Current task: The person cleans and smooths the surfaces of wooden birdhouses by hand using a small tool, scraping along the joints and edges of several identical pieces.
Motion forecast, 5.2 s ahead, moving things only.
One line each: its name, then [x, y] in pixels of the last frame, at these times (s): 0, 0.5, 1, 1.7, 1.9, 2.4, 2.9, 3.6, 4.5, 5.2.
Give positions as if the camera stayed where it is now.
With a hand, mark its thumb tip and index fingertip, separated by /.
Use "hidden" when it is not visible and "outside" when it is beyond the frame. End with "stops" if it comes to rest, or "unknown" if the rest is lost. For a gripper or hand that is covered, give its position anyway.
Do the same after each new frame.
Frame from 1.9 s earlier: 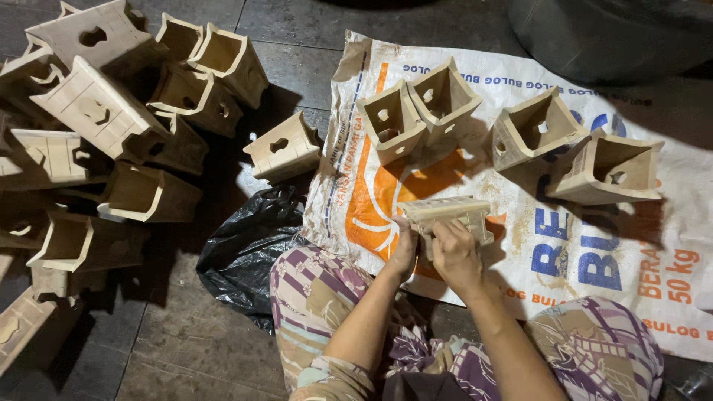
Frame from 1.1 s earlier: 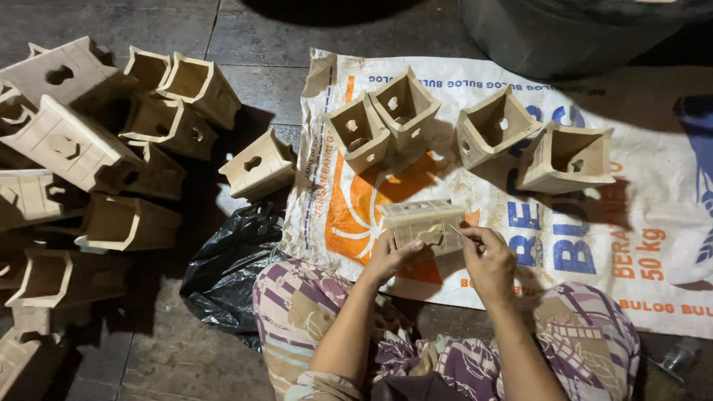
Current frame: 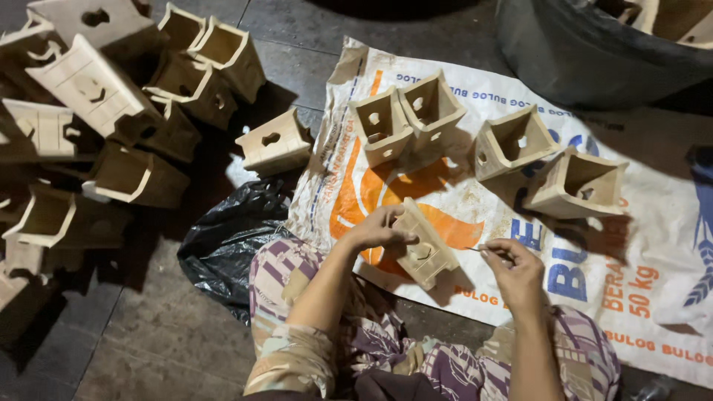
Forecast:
tan wooden birdhouse: [421, 244] [419, 241] [420, 240] [421, 239] [421, 239] [413, 218] [411, 219] [413, 218] [428, 202] [418, 220]
small thin metal scraping tool: [479, 250] [436, 235] [441, 234] [448, 247] [447, 246] [439, 239] [433, 231] [433, 229] [487, 221] [444, 223]
left hand: [416, 239]/[414, 227] [414, 217]/[408, 205] [414, 215]/[407, 206] [415, 215]/[408, 206] [414, 215]/[410, 208] [398, 223]/[386, 224] [396, 226]/[384, 224] [401, 225]/[387, 226] [407, 236]/[403, 226] [397, 223]/[391, 213]
right hand: [483, 253]/[486, 244] [443, 239]/[442, 228] [449, 241]/[445, 230] [458, 254]/[450, 247] [454, 256]/[452, 245] [443, 249]/[450, 239] [432, 239]/[435, 234] [436, 236]/[440, 232] [494, 227]/[498, 223] [451, 235]/[453, 228]

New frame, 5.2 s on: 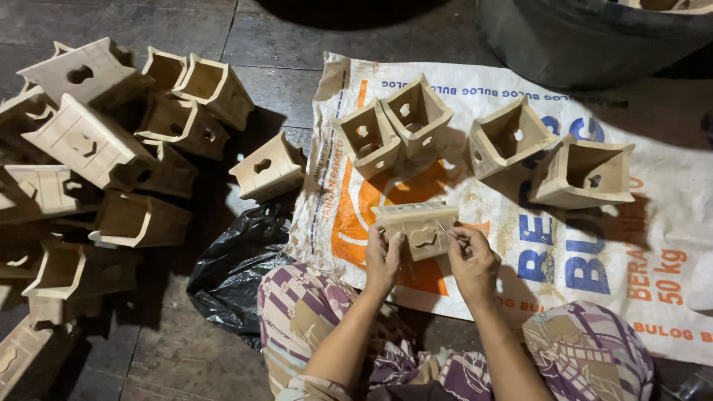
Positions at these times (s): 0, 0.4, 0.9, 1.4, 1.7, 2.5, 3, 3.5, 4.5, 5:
tan wooden birdhouse: [418, 228] [421, 229] [421, 227] [422, 226] [425, 227] [423, 222] [417, 230] [417, 232] [419, 246] [417, 245]
small thin metal scraping tool: [444, 229] [448, 232] [443, 259] [460, 233] [462, 234] [484, 240] [442, 228] [439, 235] stops
left hand: [397, 234]/[390, 224] [413, 240]/[396, 230] [411, 237]/[396, 226] [410, 237]/[396, 224] [412, 239]/[399, 227] [422, 247]/[400, 215] [379, 218]/[383, 211] [380, 216]/[385, 207] [390, 222]/[406, 229] [395, 215]/[394, 237]
right hand: [453, 241]/[454, 234] [454, 246]/[454, 236] [448, 267]/[443, 254] [469, 242]/[469, 230] [467, 241]/[465, 231] [487, 254]/[492, 237] [450, 236]/[448, 227] [447, 243]/[441, 232] [452, 245]/[452, 232] [449, 245]/[444, 234]

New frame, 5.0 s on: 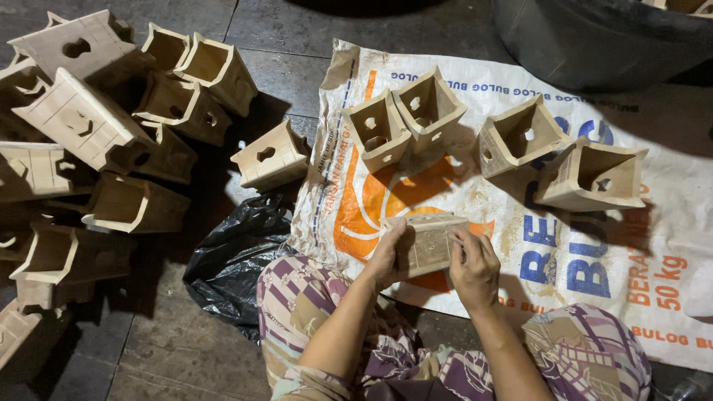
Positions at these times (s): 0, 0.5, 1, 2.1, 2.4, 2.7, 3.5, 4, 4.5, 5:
small thin metal scraping tool: [451, 238] [461, 254] [423, 240] [501, 241] [456, 234] [447, 230] [429, 231] [417, 232] [418, 247] [418, 236]
left hand: [406, 211]/[403, 234] [387, 211]/[421, 222] [381, 207]/[418, 224] [401, 219]/[409, 221] [401, 218]/[412, 226] [402, 221]/[414, 229] [401, 214]/[406, 229] [379, 208]/[419, 216] stops
right hand: [458, 244]/[453, 233] [465, 260]/[461, 242] [427, 245]/[423, 235] [507, 248]/[522, 233] [464, 241]/[470, 228] [456, 236]/[460, 227] [461, 282]/[456, 263] [421, 235]/[424, 222] [422, 254]/[416, 244] [423, 240]/[426, 226]

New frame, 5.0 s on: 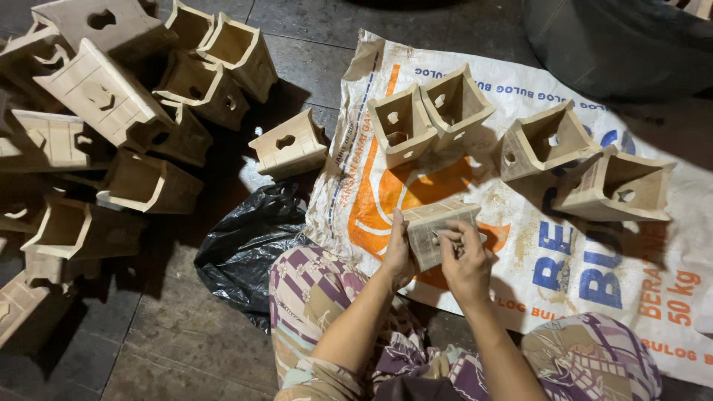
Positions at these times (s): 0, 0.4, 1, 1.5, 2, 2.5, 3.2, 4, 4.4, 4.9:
small thin metal scraping tool: [439, 234] [433, 228] [441, 253] [423, 230] [425, 249] [440, 238] [429, 265] [477, 216] [483, 217] [497, 240]
left hand: [396, 206]/[434, 214] [399, 204]/[436, 212] [385, 210]/[429, 216] [394, 209]/[434, 211] [397, 212]/[437, 214] [393, 204]/[433, 208] [394, 212]/[436, 218] [442, 230]/[434, 225] [449, 226]/[440, 220] [444, 218]/[439, 216]
right hand: [443, 239]/[447, 225] [435, 233]/[435, 221] [448, 259]/[451, 247] [423, 232]/[424, 221] [427, 259]/[424, 249] [438, 250]/[441, 238] [431, 273]/[430, 263] [486, 220]/[491, 211] [485, 225]/[487, 216] [480, 280]/[481, 264]

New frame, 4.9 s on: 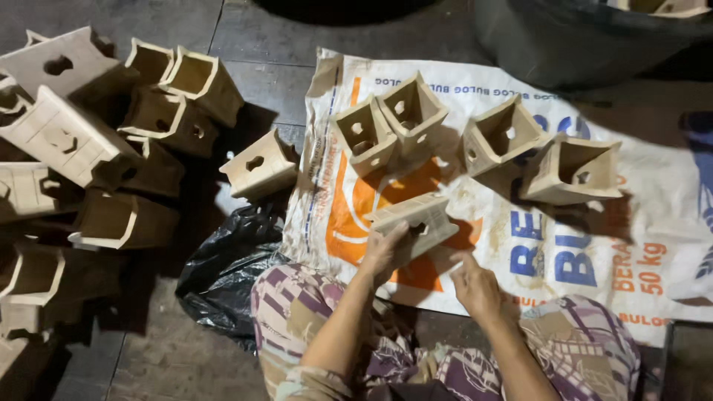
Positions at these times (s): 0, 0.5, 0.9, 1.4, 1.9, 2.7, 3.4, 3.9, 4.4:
tan wooden birdhouse: [413, 227] [426, 229] [425, 242] [430, 238] [429, 237] [431, 238] [420, 236] [424, 236] [424, 241]
small thin metal scraping tool: [464, 233] [480, 252] [496, 247] [481, 249] [470, 236] [465, 266] [445, 234] [447, 260] [419, 239]
left hand: [410, 219]/[407, 217] [430, 276]/[423, 237] [403, 233]/[408, 228] [419, 230]/[421, 249] [414, 234]/[415, 248] [416, 230]/[416, 248] [383, 235]/[396, 230] [378, 234]/[410, 253] [379, 235]/[413, 229]
right hand: [454, 273]/[453, 258] [490, 257]/[502, 243] [500, 256]/[512, 240] [486, 258]/[496, 244] [474, 243]/[481, 229] [468, 278]/[464, 263] [451, 243]/[452, 232] [455, 275]/[449, 262] [423, 246]/[422, 234]

